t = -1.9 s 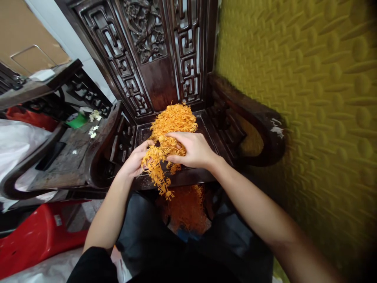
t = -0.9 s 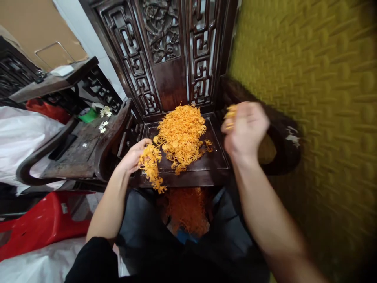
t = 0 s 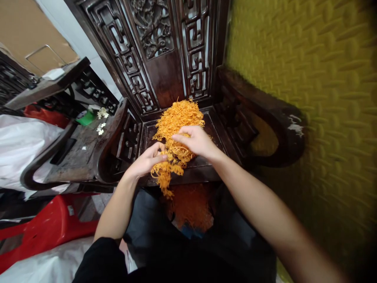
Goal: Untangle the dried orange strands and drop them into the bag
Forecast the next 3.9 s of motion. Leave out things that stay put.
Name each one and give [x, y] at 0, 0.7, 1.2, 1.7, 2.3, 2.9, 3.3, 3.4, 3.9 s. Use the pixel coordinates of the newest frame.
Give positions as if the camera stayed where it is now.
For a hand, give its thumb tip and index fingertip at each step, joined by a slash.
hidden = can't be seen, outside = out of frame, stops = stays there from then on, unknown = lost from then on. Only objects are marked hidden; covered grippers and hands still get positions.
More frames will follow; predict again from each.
tangled orange branching sprig: [165, 165] [166, 159] [163, 158] [148, 156] [164, 156] [160, 151] [169, 148] [169, 147] [164, 153]
left hand: [168, 157]/[163, 152] [161, 147]/[161, 136] [157, 148]/[158, 135] [144, 143]/[144, 134] [159, 145]/[158, 136] [148, 139]/[147, 135] [163, 153]/[158, 143] [162, 150]/[159, 143] [162, 142]/[164, 149]
right hand: [177, 128]/[183, 135] [175, 147]/[176, 143] [167, 141]/[175, 147] [183, 140]/[177, 140] [162, 148]/[167, 151] [187, 128]/[186, 129] [191, 124]/[187, 120] [188, 125]/[183, 122] [161, 146]/[161, 147]

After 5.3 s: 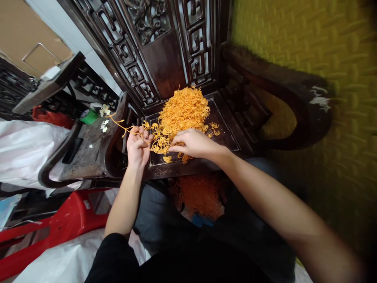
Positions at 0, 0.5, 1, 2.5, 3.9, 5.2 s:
tangled orange branching sprig: [154, 139] [162, 143] [164, 154] [152, 146] [156, 145] [167, 143]
left hand: [148, 145]/[139, 131] [154, 153]/[150, 138] [152, 140]/[146, 141] [137, 139]/[131, 142] [139, 133]/[133, 138] [151, 126]/[146, 132]
right hand: [169, 148]/[172, 148] [175, 118]/[172, 120] [215, 81]/[199, 94] unknown

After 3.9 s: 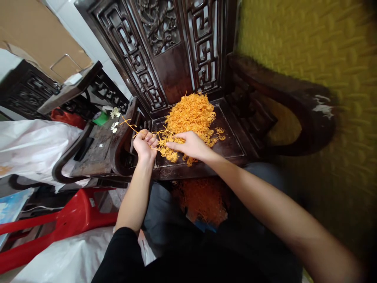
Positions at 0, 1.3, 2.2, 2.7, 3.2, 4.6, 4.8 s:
tangled orange branching sprig: [163, 146] [174, 144] [164, 153] [165, 154] [162, 150] [175, 141] [176, 140]
left hand: [148, 134]/[143, 138] [160, 128]/[155, 133] [147, 132]/[143, 138] [146, 134]/[142, 139] [169, 153]/[162, 161] [168, 133]/[169, 135] [164, 131]/[164, 134]
right hand: [166, 145]/[170, 143] [184, 129]/[187, 133] [187, 127]/[189, 123] [187, 130]/[185, 127] [161, 150]/[165, 157] [177, 129]/[182, 133] [184, 122]/[186, 120]

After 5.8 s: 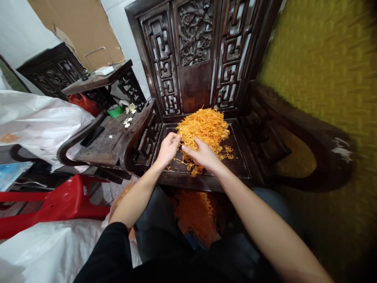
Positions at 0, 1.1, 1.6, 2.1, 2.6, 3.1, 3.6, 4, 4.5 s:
tangled orange branching sprig: [184, 149] [185, 144] [190, 145] [190, 149] [193, 148] [191, 150] [188, 152] stops
left hand: [182, 134]/[178, 141] [173, 127]/[172, 133] [184, 128]/[179, 136] [183, 131]/[177, 138] [184, 135]/[180, 141] [183, 136]/[179, 142] [186, 135]/[180, 142] [185, 135]/[181, 141] [182, 138]/[175, 144]
right hand: [183, 147]/[185, 145] [202, 146]/[202, 154] [210, 131]/[214, 140] [213, 132]/[210, 130] [221, 133]/[224, 130] [194, 140]/[200, 125] [184, 141]/[193, 134] [188, 137]/[192, 129] [226, 120]/[225, 127]

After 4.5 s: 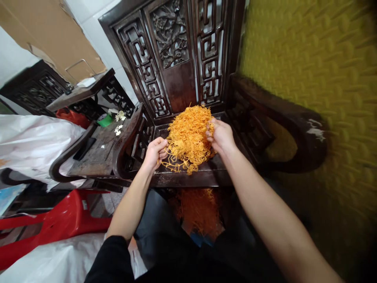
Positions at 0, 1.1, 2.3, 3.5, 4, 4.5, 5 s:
tangled orange branching sprig: [177, 153] [174, 151] [152, 145] [176, 157] [170, 155] [174, 155] [176, 157]
left hand: [169, 140]/[165, 146] [165, 136]/[163, 142] [152, 135]/[147, 142] [170, 141]/[167, 146] [160, 141]/[157, 147] [165, 140]/[162, 146] [168, 141]/[163, 147]
right hand: [210, 115]/[211, 122] [190, 125]/[188, 126] [239, 106]/[223, 117] [185, 141]/[185, 142] [203, 126]/[198, 121] [203, 118]/[192, 129] [185, 142]/[187, 145]

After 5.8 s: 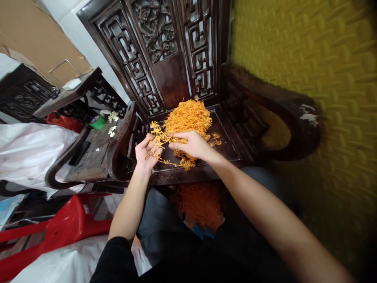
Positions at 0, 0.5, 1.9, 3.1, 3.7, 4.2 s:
tangled orange branching sprig: [162, 145] [162, 145] [183, 156] [175, 156] [173, 154] [177, 155]
left hand: [150, 133]/[150, 141] [147, 133]/[146, 143] [178, 141]/[172, 150] [169, 139]/[165, 148] [167, 138]/[164, 147] [171, 137]/[168, 146]
right hand: [169, 144]/[167, 138] [210, 114]/[206, 115] [195, 122]/[195, 124] [179, 142]/[180, 144] [178, 142]/[173, 140] [182, 135]/[182, 136]

